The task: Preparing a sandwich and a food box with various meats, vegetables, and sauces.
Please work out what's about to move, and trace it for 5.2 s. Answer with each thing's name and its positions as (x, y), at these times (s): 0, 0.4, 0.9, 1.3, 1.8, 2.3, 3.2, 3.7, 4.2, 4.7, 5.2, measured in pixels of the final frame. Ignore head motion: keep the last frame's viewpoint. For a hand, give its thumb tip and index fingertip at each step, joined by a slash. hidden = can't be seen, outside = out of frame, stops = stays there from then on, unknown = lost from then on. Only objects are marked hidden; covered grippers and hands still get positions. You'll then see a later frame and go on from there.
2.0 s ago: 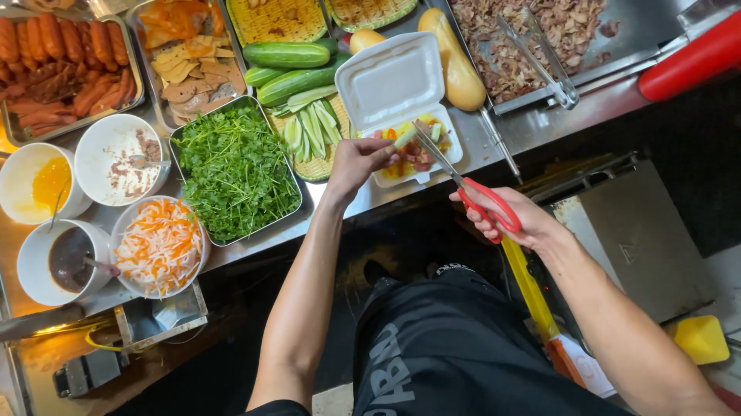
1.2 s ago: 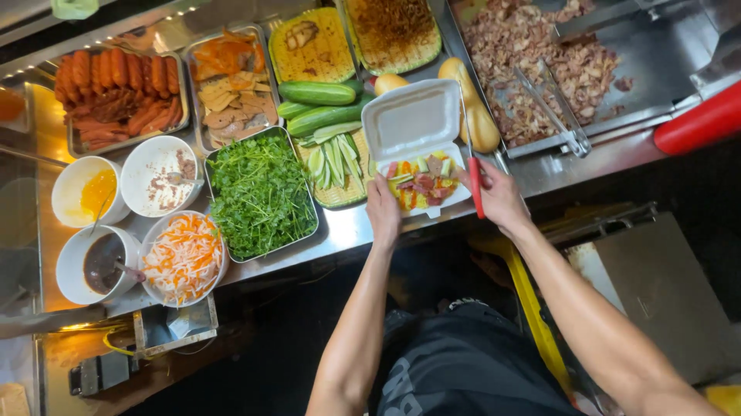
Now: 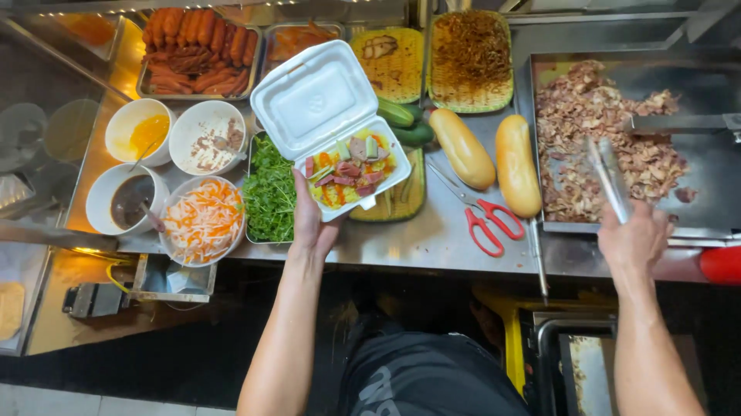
white foam clamshell box: (331, 133) (292, 102) (285, 103) (289, 100) (86, 241) (79, 286) (79, 271) (74, 278) (197, 209) (423, 168) (480, 156)
metal tongs: (610, 183) (417, 89) (396, 63) (358, 124) (248, 167) (208, 217) (158, 233) (152, 236) (224, 259) (628, 246) (637, 218)
pork slice: hidden hidden (357, 45) (292, 126) (152, 250) (135, 295) hidden hidden hidden hidden hidden
bunch of shredded pickled carrot and daikon: hidden hidden hidden hidden hidden (166, 235) (117, 288) (114, 291) (225, 247) (424, 211) (479, 188)
left hand: (294, 168)/(322, 149) (256, 139)/(284, 121) (251, 138)/(279, 125) (254, 140)/(283, 124) (86, 302)/(106, 266) (70, 345)/(98, 305) (59, 328)/(93, 290) (58, 327)/(88, 293) (161, 253)/(197, 226) (366, 199)/(400, 188) (436, 179)/(459, 173)
right hand: (608, 207)/(629, 204) (427, 108)/(435, 86) (406, 78)/(409, 68) (387, 140)/(385, 122) (275, 176)/(262, 156) (228, 219)/(221, 202) (173, 260)/(176, 227) (173, 251)/(171, 224) (244, 292)/(240, 256) (624, 276)/(648, 255) (651, 245)/(656, 220)

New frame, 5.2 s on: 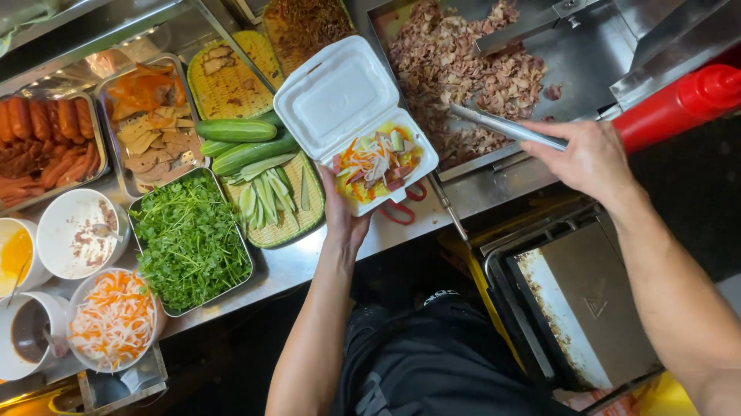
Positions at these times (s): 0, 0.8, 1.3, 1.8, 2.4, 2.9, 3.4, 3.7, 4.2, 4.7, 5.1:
white foam clamshell box: (355, 127) (389, 96) (390, 91) (386, 87) (316, 120) (17, 238) outside outside outside outside outside
metal tongs: (509, 128) (464, 113) (451, 123) (496, 132) (450, 99) outside outside outside outside outside (25, 260)
bunch of shredded pickled carrot and daikon: (368, 157) (389, 126) hidden hidden hidden hidden hidden hidden hidden hidden hidden
clump of chopped meat: (452, 110) (398, 116) (393, 127) (403, 126) (339, 156) (69, 257) outside outside outside hidden hidden
clump of pale meat floss: hidden hidden hidden hidden hidden hidden hidden outside outside outside (36, 255)
left hand: (322, 168)/(347, 150) (346, 124)/(375, 117) (346, 120)/(378, 111) (343, 124)/(379, 118) (280, 170)/(315, 147) (10, 303)/(36, 257) outside outside outside outside/(14, 243) (4, 299)/(31, 250)
right hand: (528, 148)/(526, 123) (515, 126)/(496, 103) (504, 143)/(488, 115) (539, 157)/(531, 127) (489, 136)/(482, 95) outside outside outside outside (47, 263)/(19, 228) (90, 270)/(72, 234)

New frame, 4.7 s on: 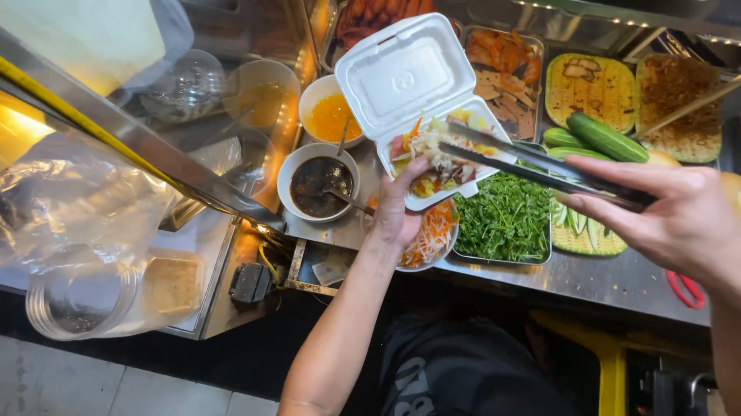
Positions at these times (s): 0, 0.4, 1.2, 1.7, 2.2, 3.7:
white foam clamshell box: (423, 113) (430, 126) (387, 190) (301, 281) (261, 279) (280, 288)
metal tongs: (538, 165) (573, 195) (563, 201) (521, 214) stops
sauce ladle with dark red handle: (351, 201) (351, 201) (351, 201) (351, 201) (330, 183) hidden
clump of pale meat floss: (428, 143) (452, 163) (419, 223) (341, 307) (310, 305) (332, 286)
left hand: (423, 167)/(408, 132) (430, 188)/(410, 146) (342, 259)/(375, 208) (263, 370)/(293, 306) (237, 356)/(260, 307) (269, 365)/(284, 303)
right hand: (575, 208)/(572, 161) (598, 238)/(601, 196) (583, 231)/(586, 206) (428, 243)/(423, 204) (357, 174)/(354, 164) unknown

